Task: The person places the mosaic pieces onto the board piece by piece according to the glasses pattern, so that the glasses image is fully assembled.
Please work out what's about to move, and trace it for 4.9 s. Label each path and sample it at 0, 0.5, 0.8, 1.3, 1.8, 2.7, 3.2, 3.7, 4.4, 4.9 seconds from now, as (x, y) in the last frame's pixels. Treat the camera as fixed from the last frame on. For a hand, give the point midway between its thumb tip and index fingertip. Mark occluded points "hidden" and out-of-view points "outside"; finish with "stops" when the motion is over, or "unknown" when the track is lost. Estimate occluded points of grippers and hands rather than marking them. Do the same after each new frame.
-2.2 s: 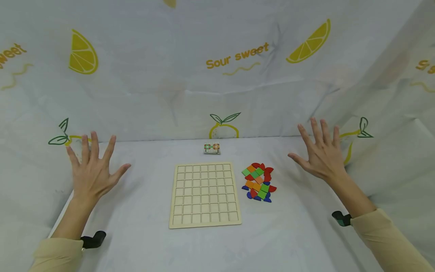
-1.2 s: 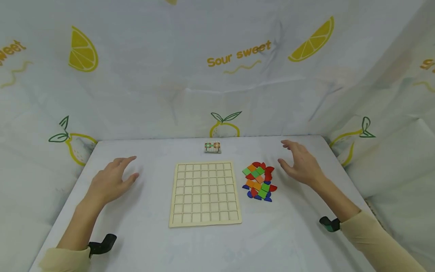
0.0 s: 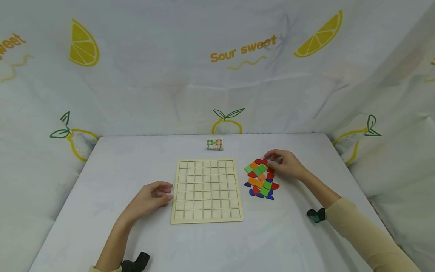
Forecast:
red quarter-circle tile: (264, 162) (264, 161) (264, 160) (264, 158) (264, 155) (236, 167) (231, 168) stops
right hand: (271, 162) (270, 161) (269, 161) (270, 161) (268, 158) (240, 169) (235, 171) (233, 172) (249, 167) (255, 182)

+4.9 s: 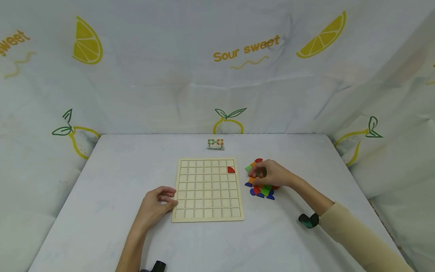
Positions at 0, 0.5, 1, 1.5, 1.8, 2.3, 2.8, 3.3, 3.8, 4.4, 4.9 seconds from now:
orange square tile: (253, 181) (252, 179) (252, 179) (252, 180) (250, 174) (232, 169) (223, 170) stops
right hand: (256, 181) (257, 181) (257, 182) (257, 182) (256, 177) (237, 172) (228, 172) (229, 169) (249, 158) (262, 161) (264, 160)

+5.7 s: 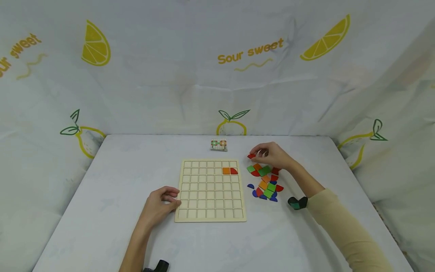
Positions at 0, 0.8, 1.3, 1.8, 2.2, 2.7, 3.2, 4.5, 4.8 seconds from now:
red quarter-circle tile: (251, 156) (222, 168) (219, 171) stops
right hand: (256, 159) (228, 169) (224, 172) (224, 174) (224, 173) (228, 169) (244, 163) (262, 163) (261, 164)

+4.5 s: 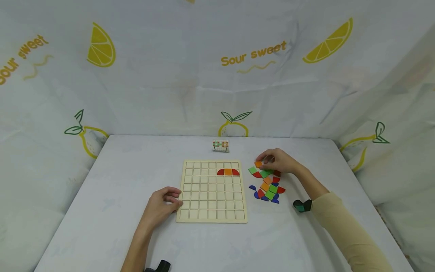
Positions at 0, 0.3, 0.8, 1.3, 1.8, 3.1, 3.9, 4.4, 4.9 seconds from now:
orange square tile: (259, 164) (258, 163) (251, 161) (233, 169) (223, 178) stops
right hand: (264, 165) (263, 165) (255, 164) (238, 170) (227, 181) (240, 169) (261, 175) stops

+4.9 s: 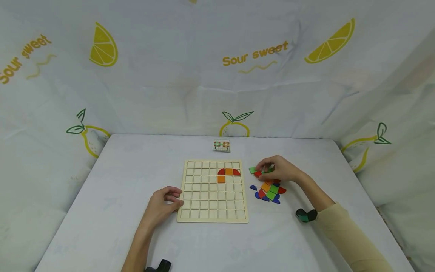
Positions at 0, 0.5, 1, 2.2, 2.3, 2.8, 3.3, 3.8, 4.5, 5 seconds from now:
red quarter-circle tile: (258, 174) (250, 172) (233, 180) (222, 186) stops
right hand: (263, 175) (255, 174) (238, 182) (226, 191) (227, 190) (236, 182) (256, 176) (272, 183) stops

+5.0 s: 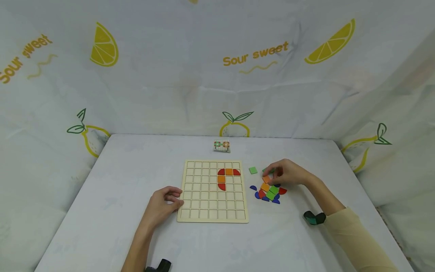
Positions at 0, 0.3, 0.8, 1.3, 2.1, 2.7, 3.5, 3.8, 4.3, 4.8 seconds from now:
orange square tile: (266, 179) (266, 179) (258, 175) (237, 180) (230, 187) stops
right hand: (272, 181) (270, 180) (262, 177) (241, 183) (234, 189) (245, 185) (266, 194) (265, 192) (266, 191) (265, 188)

